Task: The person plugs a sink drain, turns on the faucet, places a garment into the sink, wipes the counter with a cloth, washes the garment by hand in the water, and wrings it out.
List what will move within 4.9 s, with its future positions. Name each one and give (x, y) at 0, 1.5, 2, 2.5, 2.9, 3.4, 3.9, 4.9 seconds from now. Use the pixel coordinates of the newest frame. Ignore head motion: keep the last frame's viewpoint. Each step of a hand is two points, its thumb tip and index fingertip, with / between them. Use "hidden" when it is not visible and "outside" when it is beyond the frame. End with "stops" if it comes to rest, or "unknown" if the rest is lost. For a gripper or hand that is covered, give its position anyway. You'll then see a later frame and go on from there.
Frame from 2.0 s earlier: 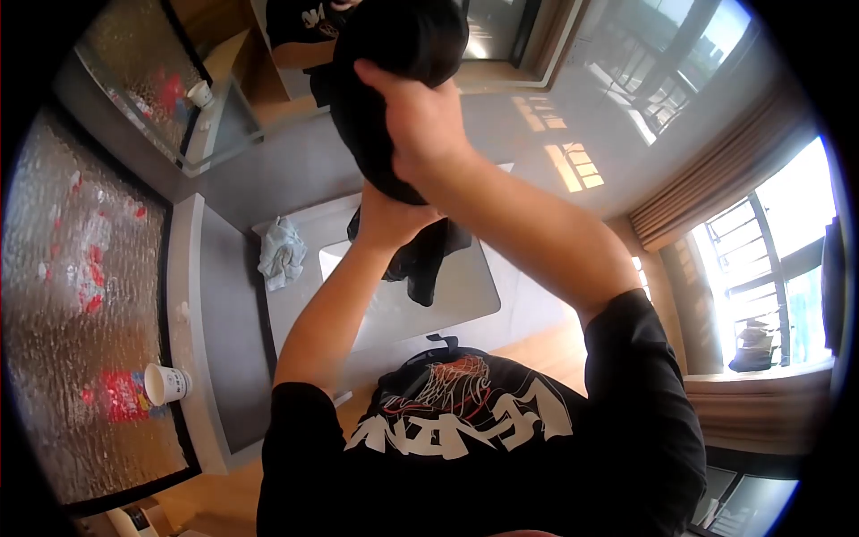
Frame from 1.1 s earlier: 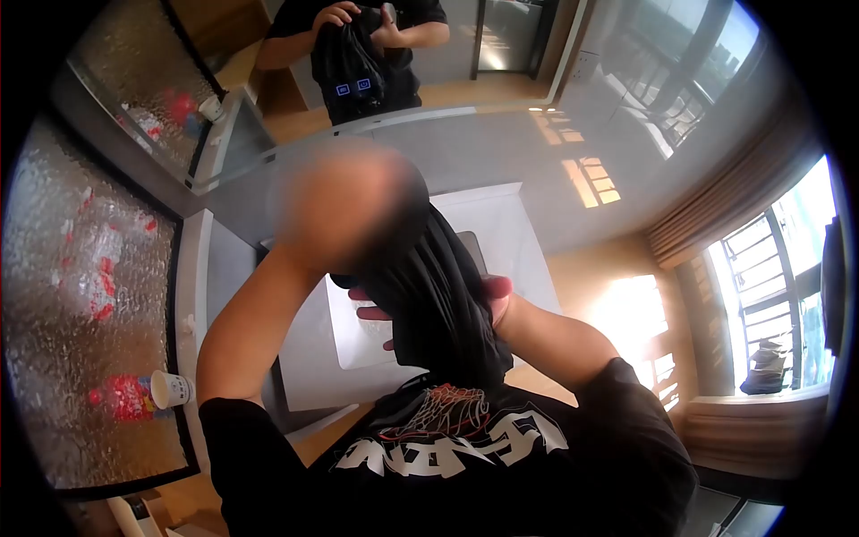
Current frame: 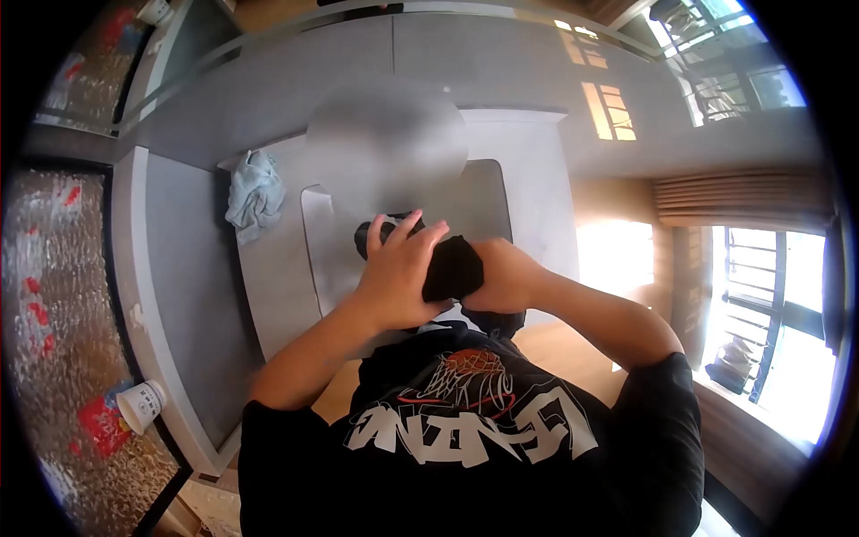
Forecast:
black wet garment: (451, 268) (427, 253) (430, 280) (402, 285) (421, 249) (422, 246) (414, 246) (434, 237)
left hand: (443, 296)/(451, 240) (414, 282)/(420, 273) (408, 289)/(422, 264) (384, 271)/(397, 258) (404, 275)/(410, 266) (405, 282)/(411, 276) (400, 283)/(412, 277) (457, 233)/(469, 213)
right hand: (465, 298)/(458, 268) (447, 254)/(443, 233) (469, 268)/(451, 251) (417, 339)/(412, 321) (442, 247)/(434, 229) (431, 237)/(433, 219) (424, 223)/(424, 205) (472, 179)/(413, 212)

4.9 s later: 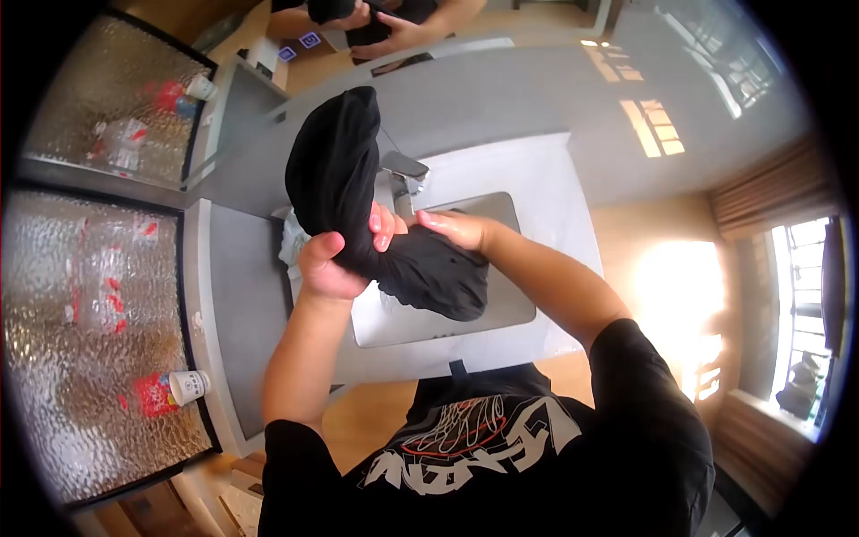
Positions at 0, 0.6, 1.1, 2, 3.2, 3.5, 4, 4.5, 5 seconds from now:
black wet garment: (369, 255) (386, 253) (397, 244) (414, 281) (454, 290) (515, 297) (557, 293) (586, 276) (561, 182)
left hand: (329, 243)/(368, 231) (353, 206)/(354, 212) (369, 240)/(297, 173) (349, 328)/(370, 293) (429, 323)/(465, 328) (506, 335)/(536, 334) (565, 321)/(581, 312) (597, 321)/(607, 292) (596, 237)/(583, 210)
right hand: (416, 207)/(387, 242) (402, 289)/(411, 261) (426, 293)/(390, 288) (462, 278)/(443, 263) (464, 239)/(454, 228) (515, 251)/(503, 236) (564, 266)/(549, 227) (588, 346)/(547, 337) (620, 282)/(624, 272)

